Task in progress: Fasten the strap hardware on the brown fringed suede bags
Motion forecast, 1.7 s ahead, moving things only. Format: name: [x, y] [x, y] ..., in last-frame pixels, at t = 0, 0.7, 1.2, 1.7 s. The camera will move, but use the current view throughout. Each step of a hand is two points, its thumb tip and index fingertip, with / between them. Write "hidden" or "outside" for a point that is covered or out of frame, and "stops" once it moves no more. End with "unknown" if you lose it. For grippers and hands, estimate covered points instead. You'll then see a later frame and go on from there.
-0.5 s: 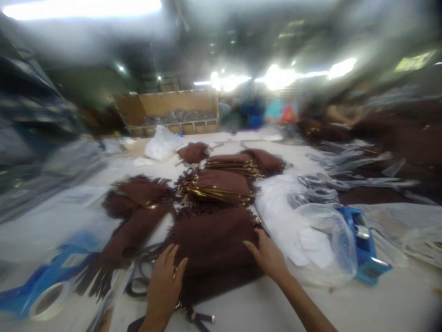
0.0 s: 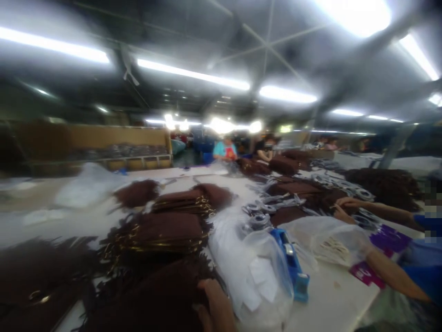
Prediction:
brown fringed suede bag: [157, 295] outside [142, 329] [168, 297]
right hand: [206, 310]/[201, 287] [190, 294]/[194, 273] [206, 285]/[209, 268] [291, 294]/[296, 291]

